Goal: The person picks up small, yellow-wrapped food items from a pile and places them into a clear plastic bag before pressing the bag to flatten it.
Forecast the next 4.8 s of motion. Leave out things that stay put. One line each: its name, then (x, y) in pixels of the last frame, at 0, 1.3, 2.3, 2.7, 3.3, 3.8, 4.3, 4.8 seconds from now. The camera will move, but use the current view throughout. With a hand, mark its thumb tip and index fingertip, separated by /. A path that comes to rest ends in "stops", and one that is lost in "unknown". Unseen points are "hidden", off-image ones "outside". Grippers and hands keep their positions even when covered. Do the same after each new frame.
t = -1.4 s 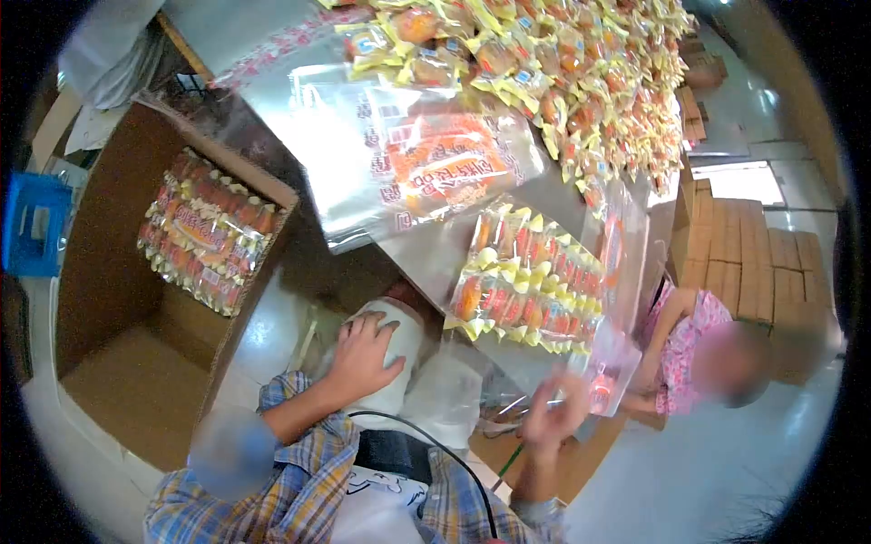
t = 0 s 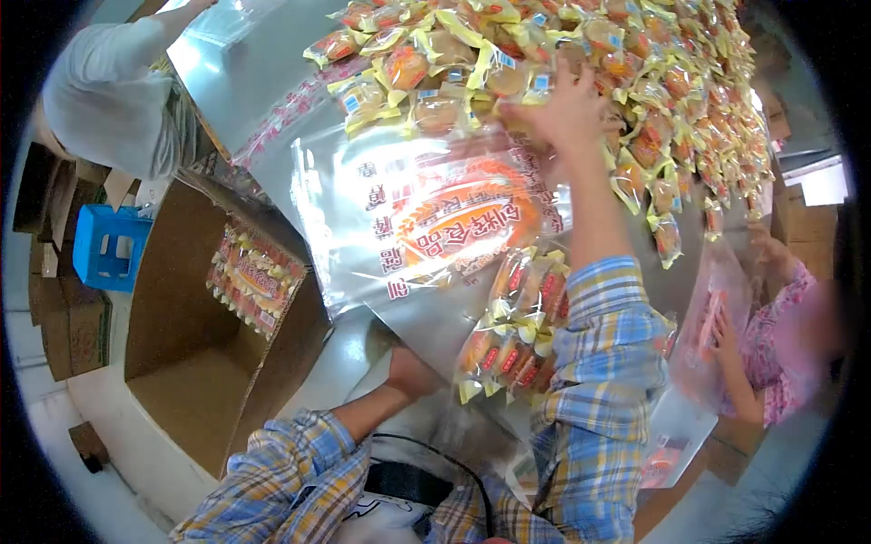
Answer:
clear plastic bag with rows of snacks: (524, 347) (524, 347) (524, 347) (524, 347) (617, 405) (606, 393) (603, 382) (606, 370)
yellow-wrapped small cake: hidden hidden (605, 484) (529, 489) (541, 445) (542, 402) (533, 388) (541, 377)
yellow-wrapped small cake: hidden hidden (566, 521) (501, 526) (583, 447) (566, 429) (570, 419) (575, 407)
left hand: (451, 357)/(453, 335) (449, 352)/(446, 326) (464, 471)/(491, 457) (527, 429)/(544, 416) (586, 417)/(593, 397) (542, 467)/(560, 453) (543, 436)/(561, 417) (544, 427)/(570, 407)
right hand: (506, 108)/(562, 55) (653, 125)/(649, 76) (579, 505)/(602, 481) (504, 513)/(521, 488) (571, 455)/(606, 433) (542, 441)/(610, 408) (556, 422)/(601, 400) (566, 407)/(613, 381)

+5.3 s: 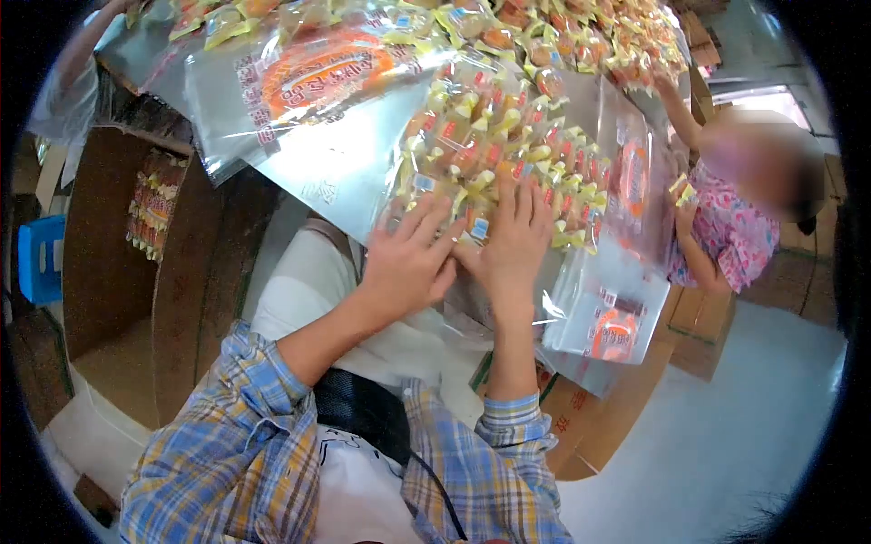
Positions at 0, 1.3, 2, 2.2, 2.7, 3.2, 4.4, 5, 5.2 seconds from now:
yellow-wrapped small cake: (425, 192) (391, 232) (397, 246) (391, 231) (394, 220) (393, 203) (391, 205) (390, 195) (389, 194)
yellow-wrapped small cake: (478, 220) (423, 207) (440, 224) (439, 240) (434, 235) (421, 220) (422, 218) (429, 207) (425, 208)
yellow-wrapped small cake: hidden (500, 241) (500, 241) (500, 241) (500, 241) (500, 241) (456, 240) (460, 224) (456, 221)
left hand: (447, 257)/(459, 224) (376, 259)/(359, 209) (391, 267)/(369, 237) (393, 252)/(364, 239) (376, 260)/(366, 232) (378, 251)/(365, 221) (379, 238)/(376, 221) (403, 247)/(420, 215) (399, 244)/(418, 215)
right hand: (459, 230)/(509, 176) (398, 268)/(420, 209) (427, 256)/(465, 226) (432, 260)/(469, 236) (427, 259)/(453, 232) (410, 246)/(439, 208) (462, 258)/(485, 236) (448, 261)/(478, 228) (445, 259)/(477, 226)

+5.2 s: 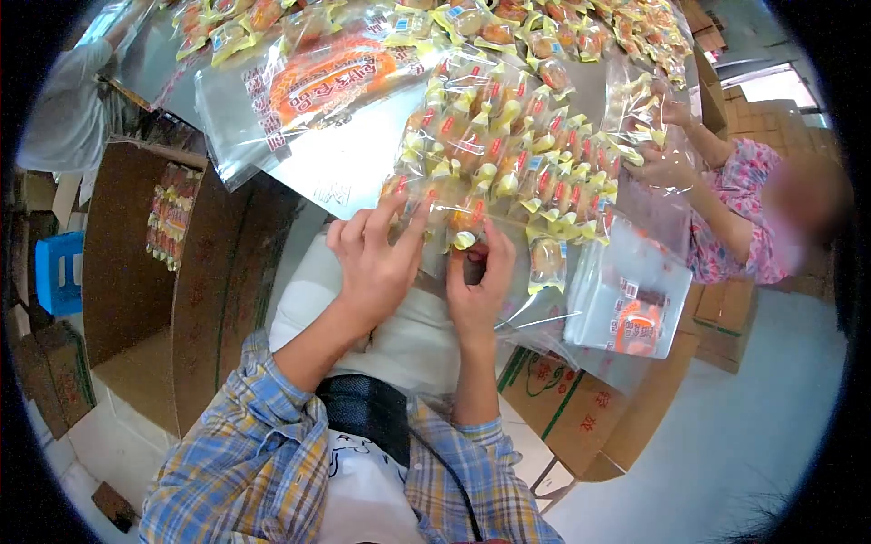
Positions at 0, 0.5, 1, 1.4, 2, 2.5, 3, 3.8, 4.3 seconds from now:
yellow-wrapped small cake: (547, 260) (547, 260) (538, 258) (486, 235) (491, 235) (491, 227) stops
left hand: (409, 240)/(425, 209) (435, 267)/(452, 243) (447, 258)/(464, 226) (444, 253)/(460, 227) (383, 292)/(394, 288) (329, 295)/(333, 286) (370, 278)/(350, 228) (373, 234)/(363, 202) (379, 233)/(362, 195)
right hand: (456, 253)/(486, 218) (451, 257)/(477, 220) (515, 280)/(562, 253) (471, 260)/(507, 231) (474, 265)/(514, 237) (478, 264)/(511, 244) (550, 211)/(595, 186) (425, 18)/(490, 2) (447, 25)/outside

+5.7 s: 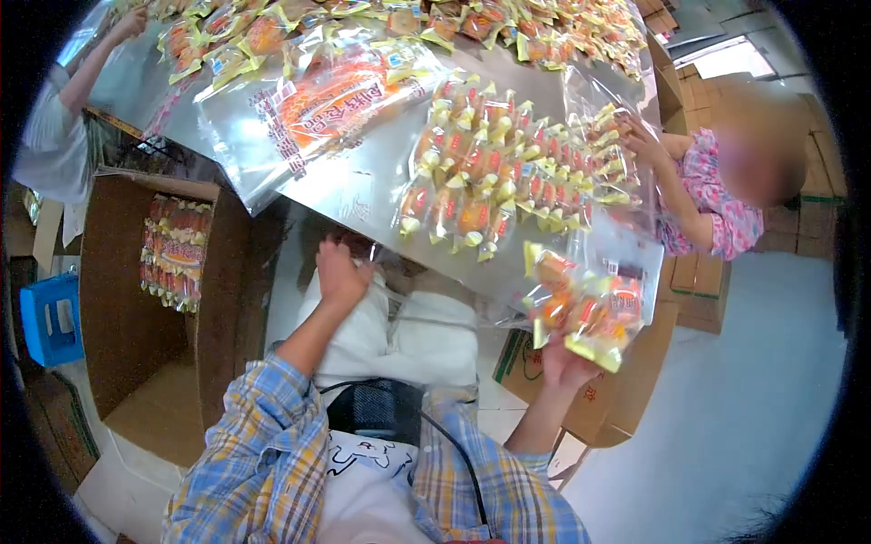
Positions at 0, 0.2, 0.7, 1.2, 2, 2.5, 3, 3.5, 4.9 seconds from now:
yellow-wrapped small cake: (551, 268) (525, 293) (523, 306) (513, 290) (519, 269) (511, 263) (511, 270) (509, 262) (510, 258)
yellow-wrapped small cake: (553, 311) (528, 335) (527, 352) (509, 345) (535, 284) (535, 282) (534, 285) (528, 279) (544, 273)
yellow-wrapped small cake: (599, 324) (569, 346) (549, 367) (551, 349) (541, 314) (551, 325) (546, 332) (539, 314) (551, 318)
left hand: (365, 260)/(351, 238) (370, 303)/(360, 296) (527, 339)/(515, 284) (514, 316)/(519, 279) (498, 295)/(530, 273) (511, 304)/(535, 292) (519, 305)/(533, 287) (522, 300)/(525, 280) (528, 299)/(544, 275)
right hand: (615, 351)/(602, 303) (595, 365)/(573, 319) (548, 375)/(548, 345) (578, 359)/(555, 328) (525, 331)/(544, 296) (535, 339)/(561, 303) (527, 348)/(569, 310) (524, 331)/(557, 291) (537, 330)/(575, 295)

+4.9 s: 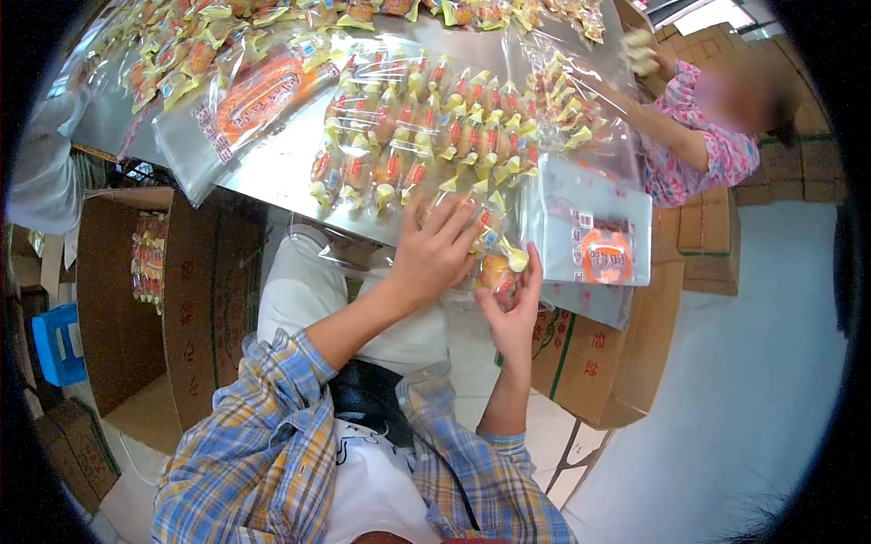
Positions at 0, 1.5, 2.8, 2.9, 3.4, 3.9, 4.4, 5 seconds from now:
yellow-wrapped small cake: (435, 211) (425, 215) (418, 229) (419, 229) (422, 226) hidden hidden hidden
yellow-wrapped small cake: (479, 222) (456, 206) (448, 212) (449, 209) (451, 205) (442, 205) (455, 205) (459, 202)
yellow-wrapped small cake: (498, 273) (502, 233) (481, 215) (479, 210) (476, 202) (474, 193) (482, 200) (488, 207)
left hand: (467, 255)/(477, 223) (488, 252)/(495, 225) (480, 261)/(495, 237) (479, 257)/(493, 233) (490, 242)/(500, 210) (412, 253)/(429, 208) (415, 229)/(434, 197) (416, 221)/(431, 187)
right hand: (481, 288)/(525, 245) (510, 251)/(518, 240) (528, 240)/(539, 224) (513, 239)/(529, 216) (515, 251)/(523, 234) (446, 248)/(450, 205) (450, 227)/(466, 199) (451, 227)/(472, 203)

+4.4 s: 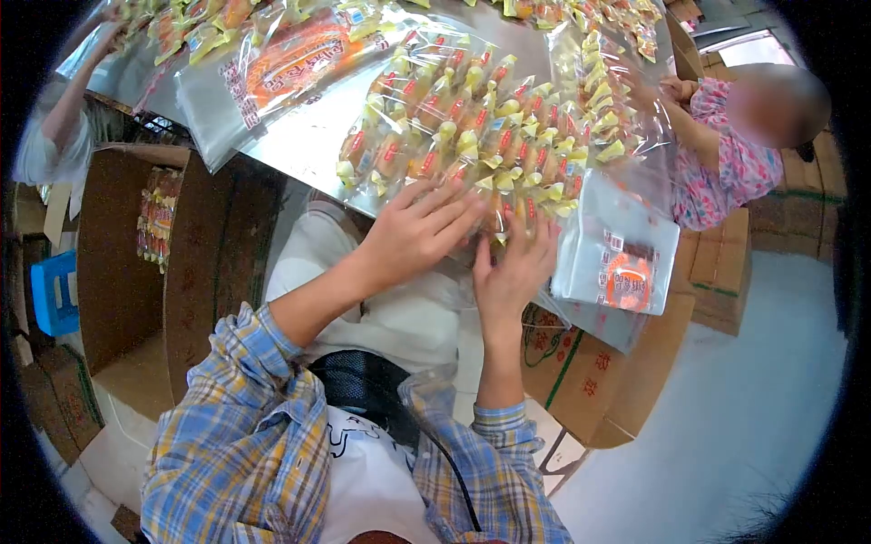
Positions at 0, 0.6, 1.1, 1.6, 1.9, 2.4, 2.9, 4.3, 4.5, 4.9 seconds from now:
clear plastic bag with rows of snacks: (463, 143) (461, 143) (461, 139) (459, 144) (464, 139) (461, 141) (460, 137) (435, 122) stops
yellow-wrapped small cake: (498, 214) (501, 210) (500, 209) (504, 215) (506, 215) (531, 211) (528, 213) hidden hidden hidden
yellow-wrapped small cake: (528, 214) (532, 221) (525, 222) (532, 221) (536, 219) (543, 239) (546, 238) hidden hidden hidden
left hand: (455, 234)/(481, 204) (456, 224)/(479, 192) (469, 216)/(488, 183) (469, 229)/(492, 198) (481, 221)/(496, 201) (493, 230)/(510, 197) (504, 234)/(529, 209) (286, 55)/(279, 29) (288, 46)/(275, 11) (284, 38)/(270, 12)
right hand: (489, 235)/(511, 209) (489, 235)/(516, 214) (489, 242)/(514, 212) (485, 238)/(521, 208) (511, 245)/(532, 217) (519, 278)/(545, 260) (527, 246)/(557, 234) (337, 37)/outside (353, 25)/outside outside

